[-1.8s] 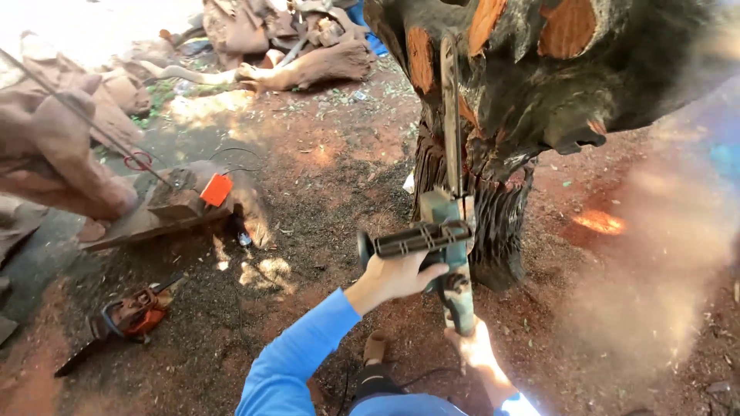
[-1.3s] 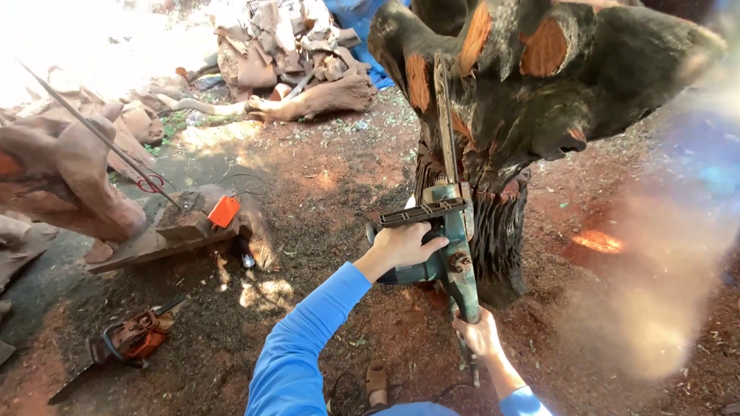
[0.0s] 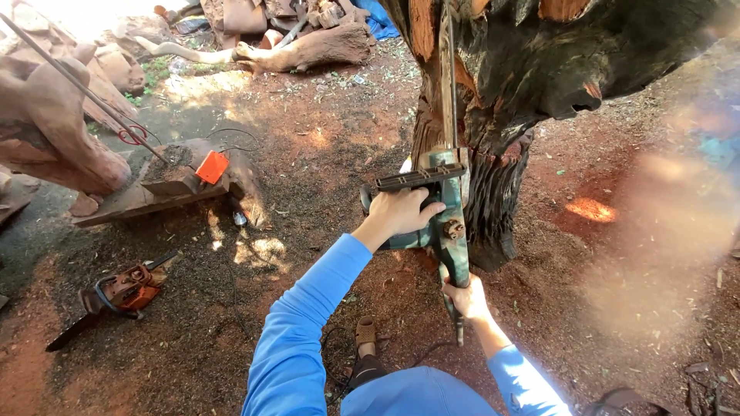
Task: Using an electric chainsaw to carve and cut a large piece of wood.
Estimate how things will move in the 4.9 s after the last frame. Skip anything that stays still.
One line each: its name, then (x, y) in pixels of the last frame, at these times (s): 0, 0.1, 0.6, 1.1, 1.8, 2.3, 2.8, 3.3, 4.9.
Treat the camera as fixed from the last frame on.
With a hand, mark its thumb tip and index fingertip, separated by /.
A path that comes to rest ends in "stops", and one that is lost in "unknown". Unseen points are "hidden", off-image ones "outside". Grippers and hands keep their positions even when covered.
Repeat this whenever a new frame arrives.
left hand: (442, 207)/(423, 205) (443, 212)/(425, 217) (444, 210)/(425, 212) (444, 199)/(423, 194) (432, 206)/(411, 204) (430, 209)/(407, 208) (430, 211)/(407, 212) (429, 213)/(407, 213) outside/(381, 412)
right hand: (442, 289)/(443, 283) (443, 296)/(445, 291) (441, 294)/(443, 289) (442, 284)/(442, 280) (434, 289)/(437, 284) (434, 290)/(437, 286) (433, 292)/(435, 286) (433, 292)/(435, 287) (438, 268)/(439, 268)

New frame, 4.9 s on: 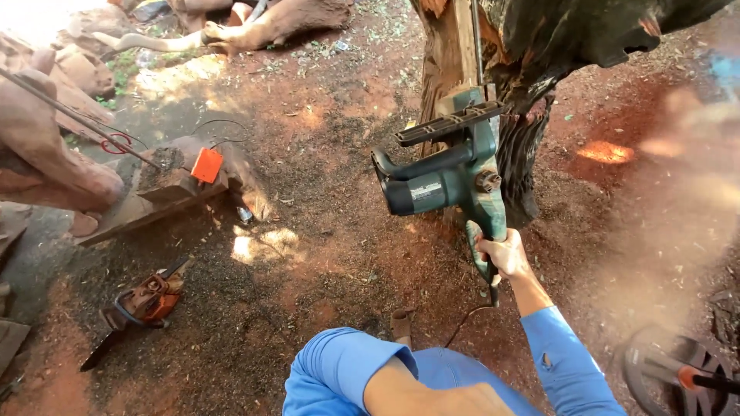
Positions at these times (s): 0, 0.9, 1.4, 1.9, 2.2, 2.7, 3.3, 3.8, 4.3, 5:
green electric chainsaw: (468, 162) (468, 170) (471, 170) (470, 176) (469, 180) (466, 186) (466, 188) stops
left hand: outside/(455, 414) (380, 175)/(376, 144) (394, 147)/(389, 163) (394, 154)/(388, 170) (395, 159)/(390, 174) (395, 163)/(390, 177) (395, 166)/(390, 180) (395, 168)/(390, 182) stops
right hand: (477, 246)/(478, 246) (477, 254)/(478, 250) (476, 255)/(476, 253) (474, 262)/(475, 263) (473, 265)/(475, 267) (468, 262)/(480, 275) (466, 263)/(479, 278) stops

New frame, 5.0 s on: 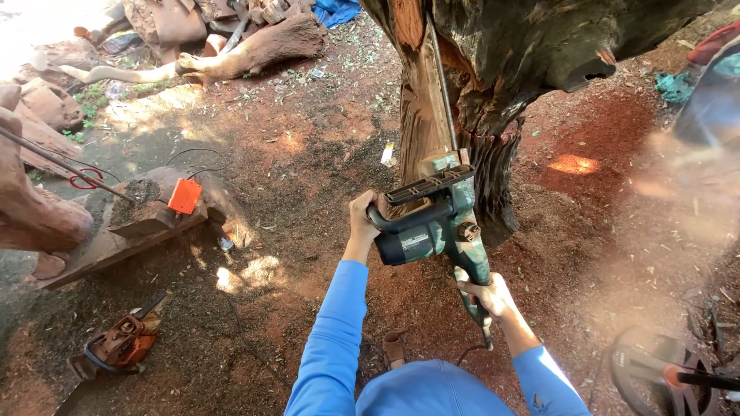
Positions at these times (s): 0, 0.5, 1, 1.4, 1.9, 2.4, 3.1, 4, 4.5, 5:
green electric chainsaw: (451, 214) (452, 216) (452, 219) (447, 196) (443, 166) (447, 182) (447, 192) (447, 202) stops
left hand: (381, 195)/(377, 210) (383, 198)/(379, 212) (383, 200)/(379, 214) (378, 175)/(375, 190) (368, 148)/(364, 162) (372, 160)/(368, 175) (377, 171)/(373, 186) (382, 183)/(377, 198) stops
right hand: (457, 286)/(470, 293) (459, 288)/(471, 297) (459, 291)/(472, 299) (453, 269)/(467, 278) (446, 243)/(461, 254) (452, 257)/(467, 271) (455, 266)/(469, 276) (455, 274)/(470, 289) stops

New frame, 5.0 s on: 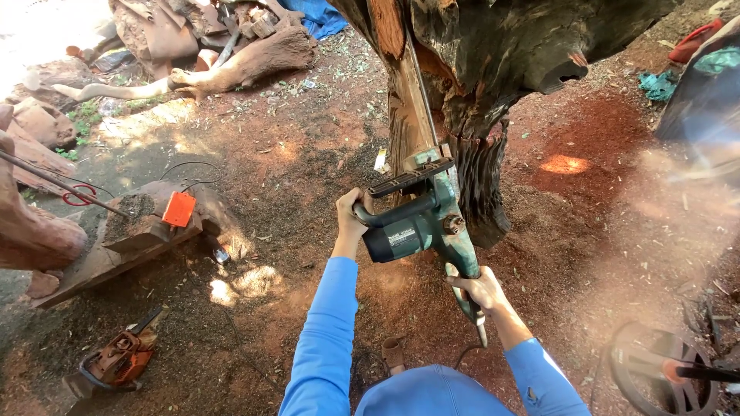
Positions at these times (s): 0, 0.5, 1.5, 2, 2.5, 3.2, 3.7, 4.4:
green electric chainsaw: (435, 209) (433, 189) (434, 199) (438, 214) (438, 219) (432, 180) (433, 179) (441, 212)
left hand: (368, 193)/(366, 207) (363, 172)/(360, 187) (365, 182)/(364, 194) (373, 198)/(372, 214) (371, 205)/(357, 219) (360, 162)/(361, 177) (359, 157)/(357, 175) (370, 197)/(369, 212)
right hand: (446, 279)/(460, 292) (440, 265)/(454, 272) (445, 273)/(458, 284) (447, 287)/(463, 297) (454, 288)/(467, 304) (473, 235)/(452, 261) (476, 231)/(454, 260) (485, 263)/(464, 291)

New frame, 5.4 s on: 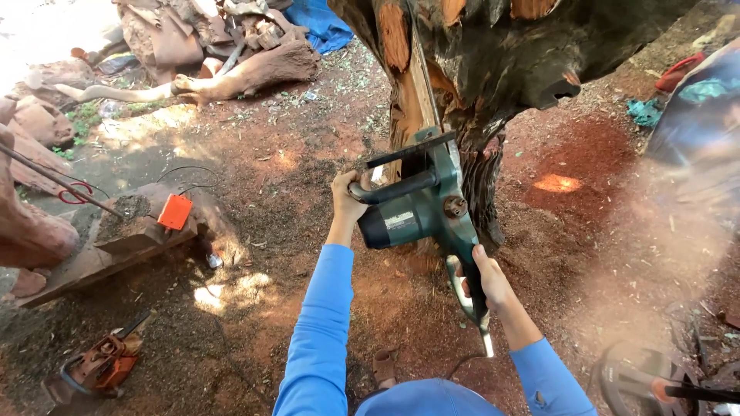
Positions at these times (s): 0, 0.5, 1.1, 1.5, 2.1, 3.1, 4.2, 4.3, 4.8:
green electric chainsaw: (436, 192) (437, 194) (437, 208) (441, 209) (440, 211) (445, 201) (434, 169) (436, 173) (440, 198)
left hand: (364, 175)/(360, 189) (366, 179)/(363, 195) (367, 189)/(367, 205) (371, 194)/(371, 210) (377, 197)/(375, 210) (380, 195)/(377, 192) (364, 148)/(359, 164) (365, 152)/(361, 168) (369, 179)/(368, 195)
right hand: (476, 243)/(457, 275) (475, 248)/(457, 277) (477, 258)/(458, 285) (482, 262)/(463, 289) (483, 261)/(463, 287) (484, 253)/(466, 272) (471, 219)/(451, 248) (471, 222)/(452, 250) (479, 248)/(459, 275)

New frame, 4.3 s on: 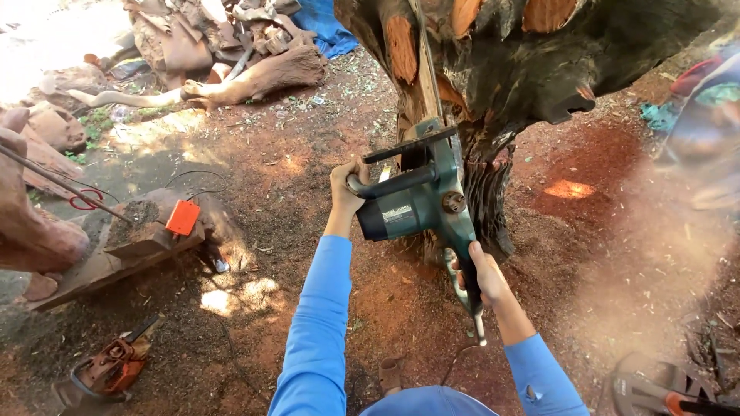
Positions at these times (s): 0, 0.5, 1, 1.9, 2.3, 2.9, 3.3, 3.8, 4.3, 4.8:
green electric chainsaw: (436, 188) (441, 213) (436, 207) (434, 193) (439, 209) (439, 219) (439, 220) (440, 222) (439, 220) (435, 220)
left hand: (364, 167)/(361, 183) (369, 194)/(368, 210) (367, 187)/(361, 203) (364, 174)/(361, 191) (367, 190)/(369, 206) (369, 200)/(370, 217) stops
right hand: (471, 239)/(452, 267) (480, 266)/(460, 293) (475, 258)/(455, 287) (471, 245)/(453, 274) (478, 258)/(460, 288) (477, 270)/(458, 296) (478, 271)/(460, 297) (481, 273)/(462, 299) (479, 270)/(461, 297) (475, 271)/(456, 295)

